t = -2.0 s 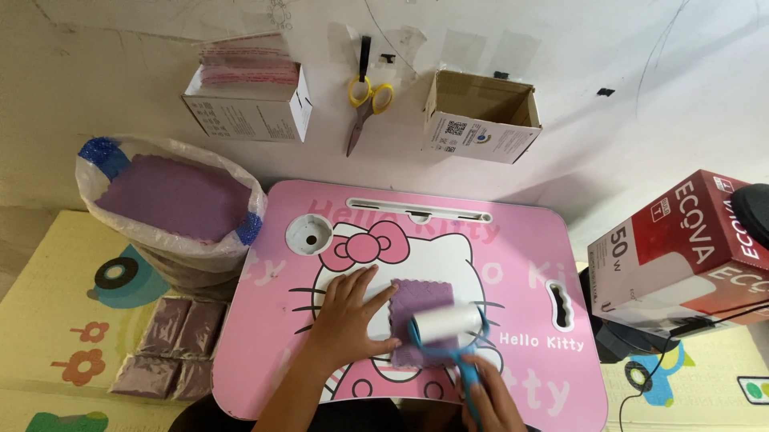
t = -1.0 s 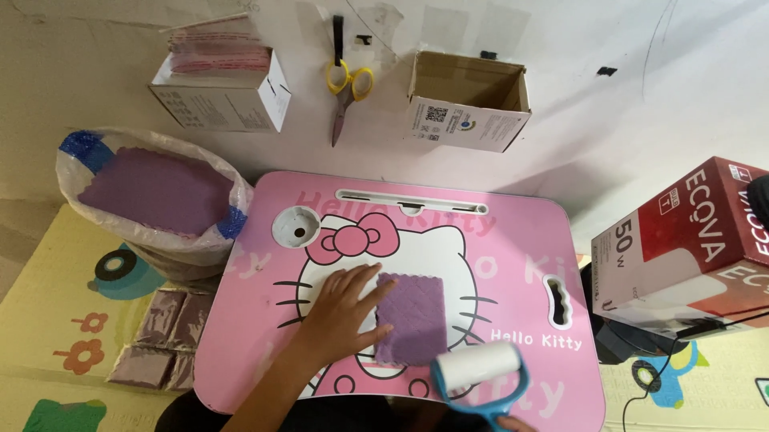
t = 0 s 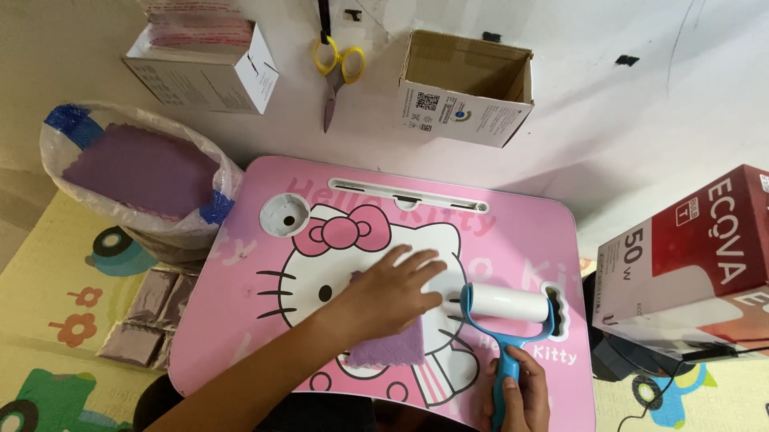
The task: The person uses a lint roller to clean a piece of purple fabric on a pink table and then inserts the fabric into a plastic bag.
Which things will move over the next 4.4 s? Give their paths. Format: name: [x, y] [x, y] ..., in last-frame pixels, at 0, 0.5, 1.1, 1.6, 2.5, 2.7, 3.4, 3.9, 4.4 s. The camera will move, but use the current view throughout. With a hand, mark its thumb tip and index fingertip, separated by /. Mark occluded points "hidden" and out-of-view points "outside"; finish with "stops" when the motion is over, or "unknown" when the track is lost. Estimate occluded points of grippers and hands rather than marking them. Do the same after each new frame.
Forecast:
blue lint roller with white roll: [507, 326] [508, 326] [513, 327] [442, 379] [420, 364] [423, 376] [411, 336] [401, 301] [436, 377]
left hand: [422, 305]/[426, 301] [413, 316]/[416, 313] [350, 328]/[364, 320] [344, 328]/[358, 304] [338, 327]/[353, 295] [337, 326]/[353, 292] [344, 326]/[357, 288] stops
right hand: [508, 380]/[509, 350] [509, 376]/[511, 348] [514, 375]/[517, 346] [470, 422]/[463, 400] [437, 411]/[434, 385] [428, 421]/[432, 397] unknown

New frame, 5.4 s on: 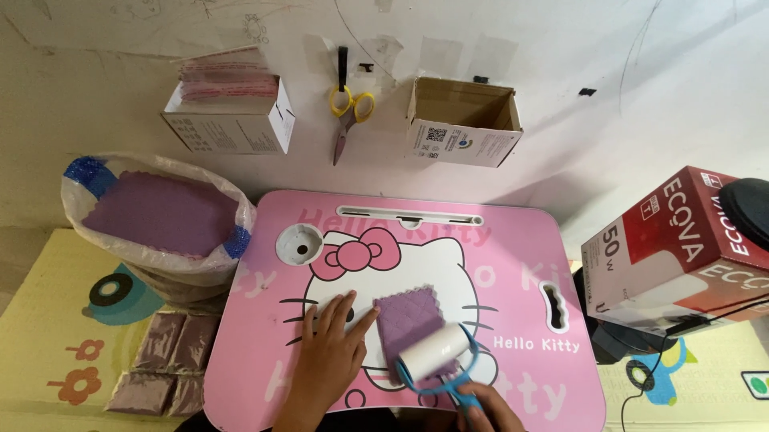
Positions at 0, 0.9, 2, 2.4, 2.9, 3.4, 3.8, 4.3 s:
blue lint roller with white roll: [441, 370] [446, 394] [496, 341] [547, 90] [472, 83] [464, 73] [470, 113] [470, 113]
left hand: [361, 341]/[375, 309] [362, 345]/[376, 314] [367, 339]/[381, 310] [363, 333]/[380, 306] [363, 329]/[378, 302] [361, 329]/[375, 302] [374, 322]/[366, 287] [382, 316]/[377, 300]
right hand: [471, 409]/[460, 391] [458, 421]/[455, 402] [533, 394]/[524, 371] [568, 168]/[595, 117] [530, 78]/[507, 77] [484, 98]/[451, 93] [450, 289]/[440, 270] [430, 316]/[437, 274]

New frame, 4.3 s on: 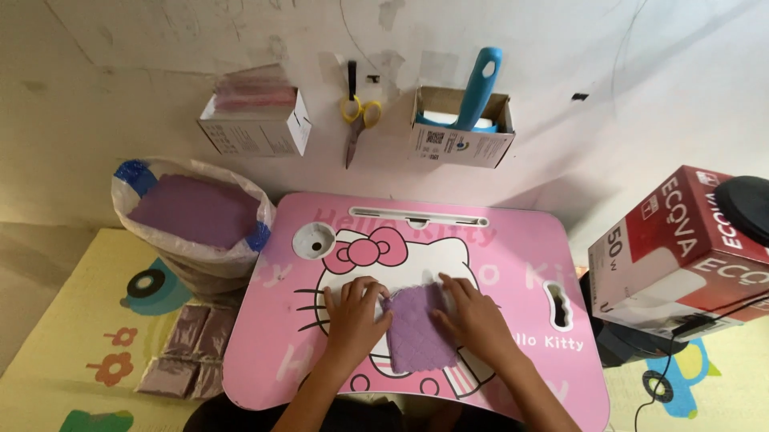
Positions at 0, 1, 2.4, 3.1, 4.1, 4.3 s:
purple scalloped fabric piece: [418, 328] [416, 322] [419, 331] [417, 330] [401, 324] [400, 325]
left hand: [389, 314]/[383, 298] [394, 295]/[399, 284] [392, 352]/[397, 349] [385, 355]/[392, 343] [368, 307]/[392, 296] [368, 308]/[391, 296]
right hand: [434, 314]/[441, 274] [441, 294]/[439, 288] [451, 353]/[447, 348] [462, 363]/[440, 340] [394, 409]/[379, 362] [385, 414]/[373, 365]

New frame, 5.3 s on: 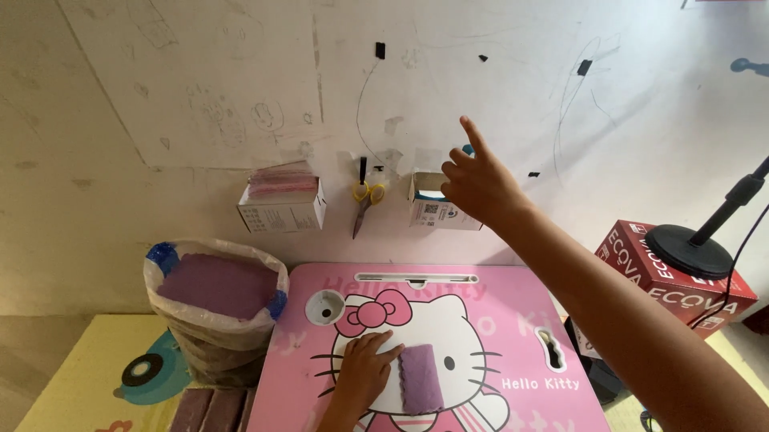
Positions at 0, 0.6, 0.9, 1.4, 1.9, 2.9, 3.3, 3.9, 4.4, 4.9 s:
blue lint roller with white roll: [442, 187] [508, 224] [488, 386] [436, 387] outside [442, 381] [440, 378] [434, 375] [423, 368] [434, 373]
right hand: [473, 176]/[470, 185] [533, 250]/[535, 226] [530, 413]/[510, 388] [463, 412]/[453, 391] outside [479, 392]/[462, 381] [478, 381]/[462, 375] [472, 382]/[456, 372] [461, 372]/[444, 367] [467, 381]/[451, 371]

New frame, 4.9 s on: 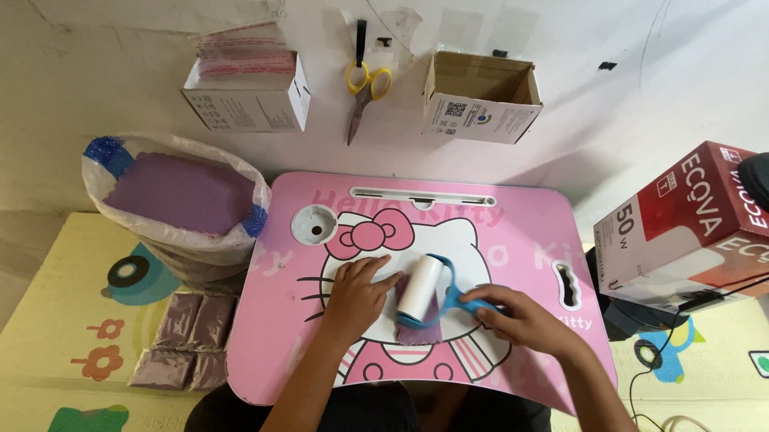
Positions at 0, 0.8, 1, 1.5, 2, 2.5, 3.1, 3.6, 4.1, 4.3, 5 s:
blue lint roller with white roll: [440, 295] [456, 340] [447, 299] [465, 358] [424, 304] [447, 338] [451, 355] [431, 304] [442, 322] [430, 304] [435, 313]
left hand: [385, 290]/[399, 273] [385, 289]/[400, 274] [384, 291]/[395, 280] [385, 292]/[401, 275] [376, 292]/[402, 276] [375, 290]/[402, 276] [374, 288]/[401, 278] [373, 288]/[401, 276] [373, 286]/[402, 276] [372, 285]/[403, 275] [368, 283]/[398, 278]
right hand: [479, 314]/[461, 302] [474, 400]/[472, 367] [455, 350]/[455, 317] [495, 407]/[489, 382] [452, 349]/[440, 325] [469, 393]/[465, 365] [469, 406]/[467, 380] [452, 353]/[445, 326] [468, 370]/[457, 345] [453, 349]/[442, 322] [465, 354]/[454, 328]

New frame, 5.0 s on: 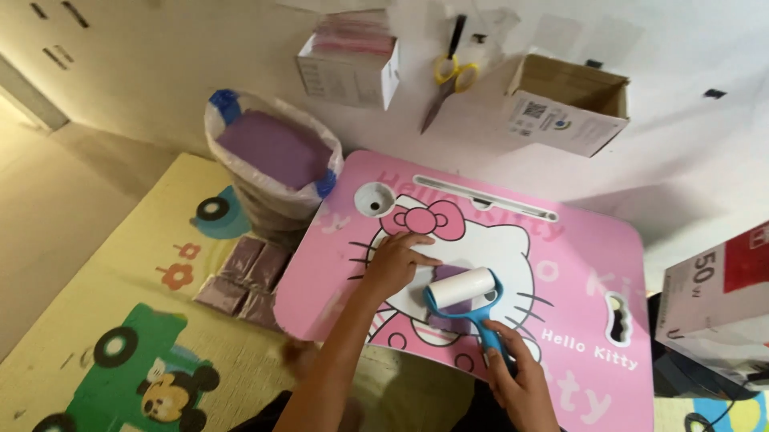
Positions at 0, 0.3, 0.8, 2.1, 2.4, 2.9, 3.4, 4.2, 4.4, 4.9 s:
blue lint roller with white roll: [470, 305] [469, 309] [477, 333] [492, 338] [480, 300] [496, 305] [495, 318] [557, 319] [566, 318] [506, 349]
purple scalloped fabric piece: [451, 307] [451, 307] [451, 307] [451, 307] [451, 307] [451, 307] [451, 307] [479, 296] [492, 299] [461, 296]
left hand: [410, 263]/[440, 265] [407, 262]/[435, 265] [418, 277]/[443, 272] [416, 289]/[442, 258] [417, 293]/[443, 266] [415, 291]/[441, 266] [424, 290]/[444, 263] [464, 286]/[480, 270] [472, 290]/[477, 279] [424, 297]/[436, 280]
right hand: [491, 350]/[485, 324] [492, 357]/[486, 329] [489, 392]/[490, 363] [524, 385]/[512, 361] [525, 330]/[502, 311] [542, 332]/[519, 314] [541, 358]/[519, 339] [573, 372]/[574, 350] [579, 374]/[581, 352] [523, 351]/[523, 329]

